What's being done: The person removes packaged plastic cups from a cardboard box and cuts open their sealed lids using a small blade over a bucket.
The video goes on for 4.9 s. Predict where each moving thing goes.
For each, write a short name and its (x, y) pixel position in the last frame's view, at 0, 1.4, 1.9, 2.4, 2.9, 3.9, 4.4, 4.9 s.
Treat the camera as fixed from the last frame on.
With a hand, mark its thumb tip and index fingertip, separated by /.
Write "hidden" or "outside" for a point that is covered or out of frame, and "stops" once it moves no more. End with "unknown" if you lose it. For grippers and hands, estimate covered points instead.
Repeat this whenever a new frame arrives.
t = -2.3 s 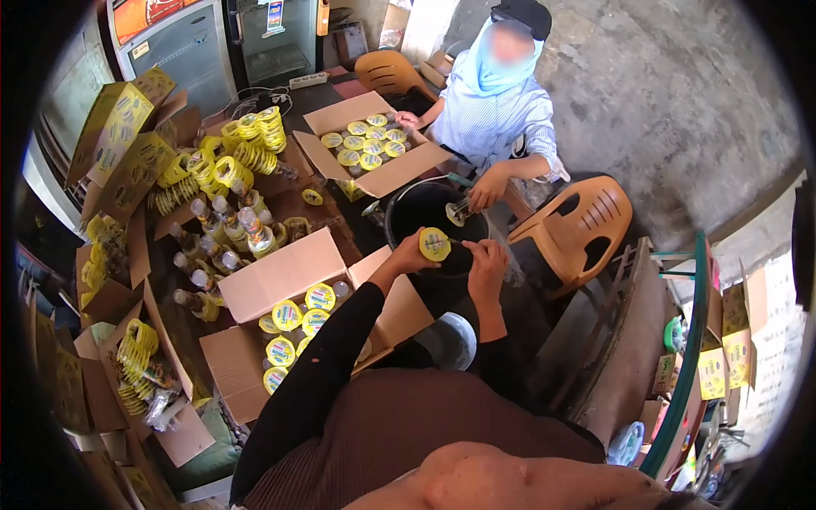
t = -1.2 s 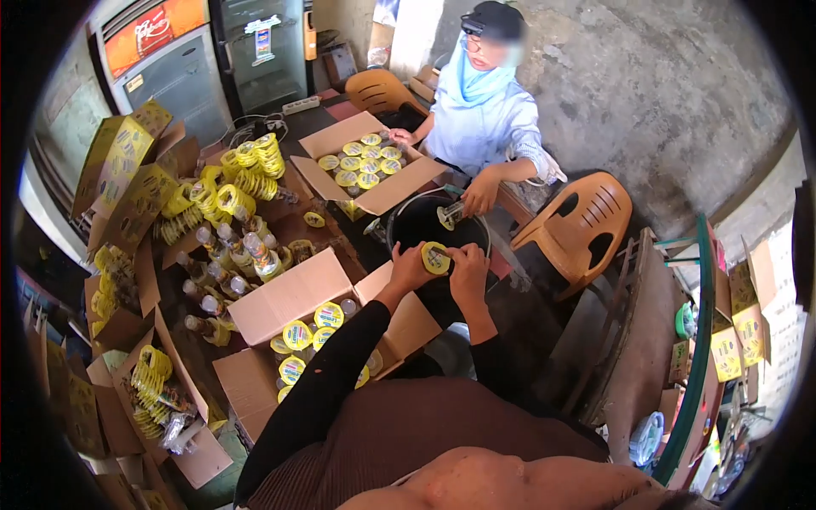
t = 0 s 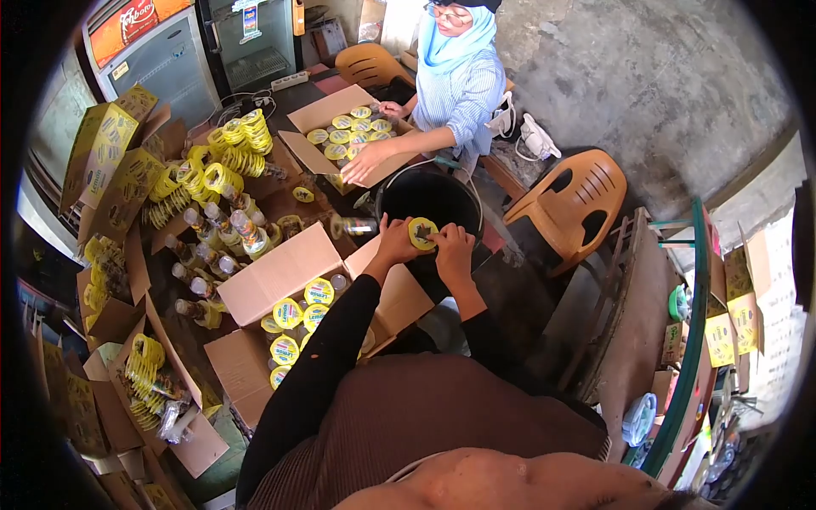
clear plastic cup with yellow lid: (422, 235) (407, 228) (401, 232) (407, 233) (409, 227) (408, 238) (409, 229) (400, 228)
small metal blade: (431, 237) (442, 221) (443, 219) (442, 220) (442, 220) (446, 221) (438, 224) (421, 230)
left hand: (433, 250)/(417, 219) (424, 245)/(401, 221) (407, 240)/(397, 215) (404, 241)/(398, 214) (405, 240)/(409, 220) (407, 247)/(405, 225) (403, 243)/(401, 221) (392, 242)/(394, 222)
right hand: (439, 239)/(430, 233) (453, 222)/(450, 218) (453, 222)/(449, 217) (453, 223)/(450, 218) (453, 222)/(450, 217) (451, 223)/(451, 215) (442, 228)/(443, 217) (425, 239)/(425, 229)

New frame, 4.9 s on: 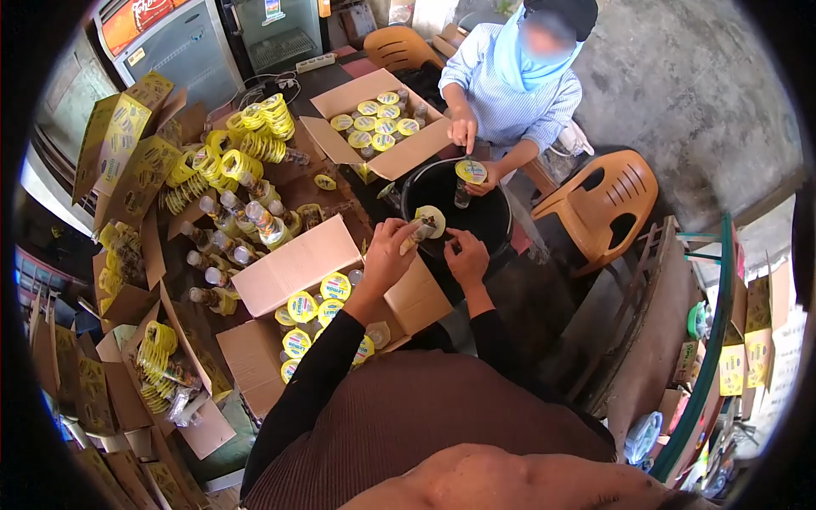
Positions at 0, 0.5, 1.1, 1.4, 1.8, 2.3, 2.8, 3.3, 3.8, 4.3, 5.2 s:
clear plastic cup with yellow lid: (423, 227) (421, 223) (357, 207) (371, 207) stops
clear plastic cup with yellow lid: (376, 335) (376, 335) (376, 335) (376, 335) (376, 335) (376, 335) (378, 335) (377, 336) (376, 324) (362, 312) (363, 301)
small metal blade: (445, 231) (443, 232) hidden hidden hidden hidden (444, 244) (458, 258) (461, 271) (455, 269) (444, 270)
left hand: (412, 244)/(416, 223) (409, 242)/(408, 221) (339, 211)/(319, 187) (323, 270)/(314, 257) (342, 311)/(326, 293) (347, 316)/(325, 290) (381, 336)/(372, 310) (377, 342)/(373, 329) (377, 336)/(369, 318) (356, 320)/(345, 311) (365, 331)/(363, 299)
right hand: (448, 240)/(449, 229) (448, 240)/(448, 230) (449, 239)/(448, 230) (449, 239)/(447, 230) (449, 239)/(447, 231) (449, 240)/(448, 232) (456, 246)/(456, 239) (467, 271)/(467, 265) (471, 279)/(472, 273) (467, 279)/(468, 272) (457, 280)/(458, 274)

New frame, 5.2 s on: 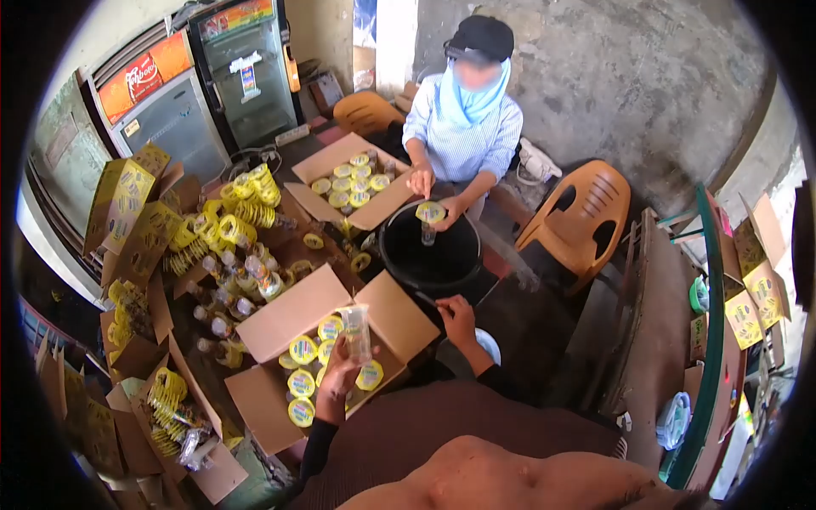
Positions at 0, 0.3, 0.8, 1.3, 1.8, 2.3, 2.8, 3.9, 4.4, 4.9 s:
clear plastic cup with yellow lid: (356, 333) (361, 332) (377, 311) (414, 256) (429, 263) (428, 261) (428, 261) (428, 263) (434, 264) (425, 261)
small metal blade: (426, 298) (431, 302) (441, 296) (459, 273) (444, 256) (436, 255) (435, 259) (436, 257) (466, 247) (494, 238)
left hand: (359, 356)/(355, 331) (378, 351)/(371, 331) (390, 318)/(384, 303) (433, 267)/(427, 252) (439, 273)/(432, 252) (434, 274)/(430, 252) (439, 270)/(429, 250) (435, 276)/(428, 253) (438, 277)/(434, 252) (435, 272)/(426, 249)
right hand: (440, 305)/(439, 300) (445, 308)/(444, 303) (455, 302)/(455, 295) (472, 277)/(471, 271) (461, 261)/(456, 249) (450, 261)/(443, 249) (445, 258)/(437, 252) (446, 255)/(439, 252) (449, 260)/(443, 257) (501, 245)/(498, 239)

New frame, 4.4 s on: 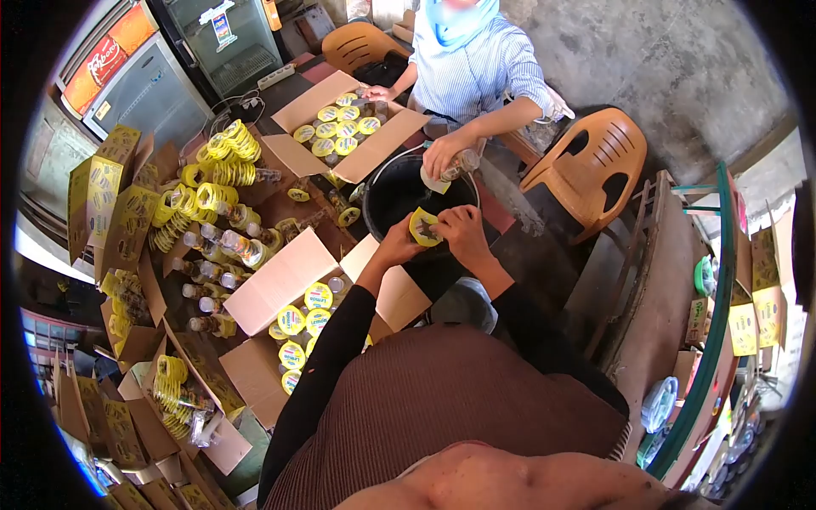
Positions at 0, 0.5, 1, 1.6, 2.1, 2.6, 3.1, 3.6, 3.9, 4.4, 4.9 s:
clear plastic cup with yellow lid: (426, 228) (416, 224) (408, 208) (406, 246) (424, 238) (433, 241) (428, 237) (424, 239) (429, 229) (433, 229) (427, 231)
small metal blade: (463, 211) (495, 201) hidden hidden hidden (450, 267) stops
left hand: (430, 243)/(426, 214) (427, 238)/(417, 210) (421, 218)/(409, 199) (421, 230)/(402, 238) (423, 213)/(425, 238) (364, 268)/(362, 268) (344, 305)/(339, 304) (355, 313)/(347, 311) (369, 291)/(360, 286) (379, 215)/(350, 208) (377, 216)/(349, 210)
right hand: (442, 228)/(435, 224) (504, 211)/(501, 204) (462, 251)/(467, 243) (485, 238)/(493, 222) (422, 262)/(423, 237) (434, 246)/(441, 225) (429, 240)/(433, 221) (432, 235)/(438, 213) (431, 233)/(438, 207) (440, 236)/(448, 213) (429, 247)/(433, 225)

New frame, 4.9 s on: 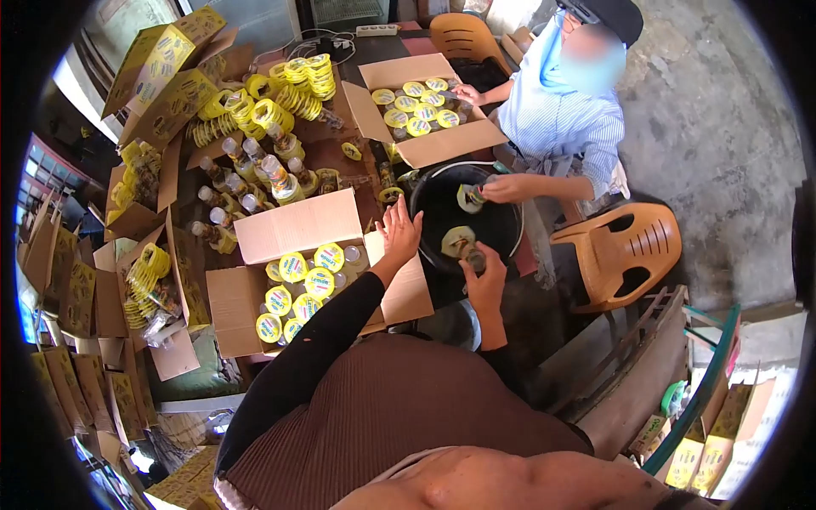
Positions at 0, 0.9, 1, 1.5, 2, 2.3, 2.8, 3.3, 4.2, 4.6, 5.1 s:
clear plastic cup with yellow lid: (464, 247) (464, 249) (471, 246) (469, 255) (479, 247) (438, 220) (373, 176) stops
left hand: (421, 209)/(398, 190) (422, 212)/(401, 193) (423, 209)/(401, 191) (424, 212)/(401, 193) (426, 213)/(401, 193) (399, 252)/(386, 228) (355, 293)/(348, 274) (369, 326)/(353, 285) (367, 324)/(349, 286) (368, 325)/(350, 286) (366, 319)/(348, 285)
right hand: (457, 262)/(471, 244) (463, 258)/(480, 241) (466, 258)/(483, 240) (465, 268)/(480, 248) (476, 261)/(492, 244) (435, 233)/(449, 213) (388, 232)/(393, 204) (480, 246)/(487, 232) (469, 280)/(476, 286) (470, 285)/(480, 292) (470, 289)/(478, 294)

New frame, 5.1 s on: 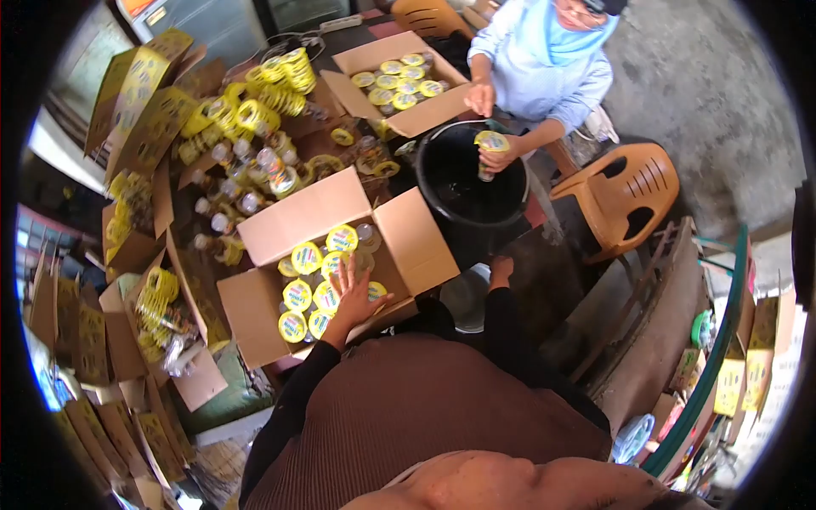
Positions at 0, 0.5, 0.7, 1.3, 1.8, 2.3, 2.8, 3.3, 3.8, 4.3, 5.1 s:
clear plastic cup with yellow lid: (366, 236) (366, 236) (369, 237) (356, 239) (368, 214) (473, 240) (430, 210) (457, 218) (472, 210) (462, 182) (460, 185)
small metal blade: (493, 253) (501, 263) (514, 250) (548, 219) (487, 191) (493, 197) (491, 193) (475, 198) (486, 185) (478, 182) (469, 185)
left hand: (391, 295)/(366, 266) (372, 240)/(365, 212) (369, 238)/(368, 219) (353, 248)/(339, 238) (357, 245)/(351, 226) (456, 234)/(458, 211) (407, 217)/(415, 209) (440, 229)/(442, 215) (475, 232)/(475, 206) (474, 194)/(468, 170) (471, 196)/(465, 171)
right hand: (485, 252)/(494, 256) (498, 265)/(499, 263) (511, 259)/(512, 257) (543, 224)/(547, 226) (493, 203)/(496, 199) (503, 207)/(506, 205) (500, 203)/(500, 203) (490, 207)/(486, 205) (508, 191)/(509, 186) (504, 186)/(508, 183) (491, 187)/(480, 176)

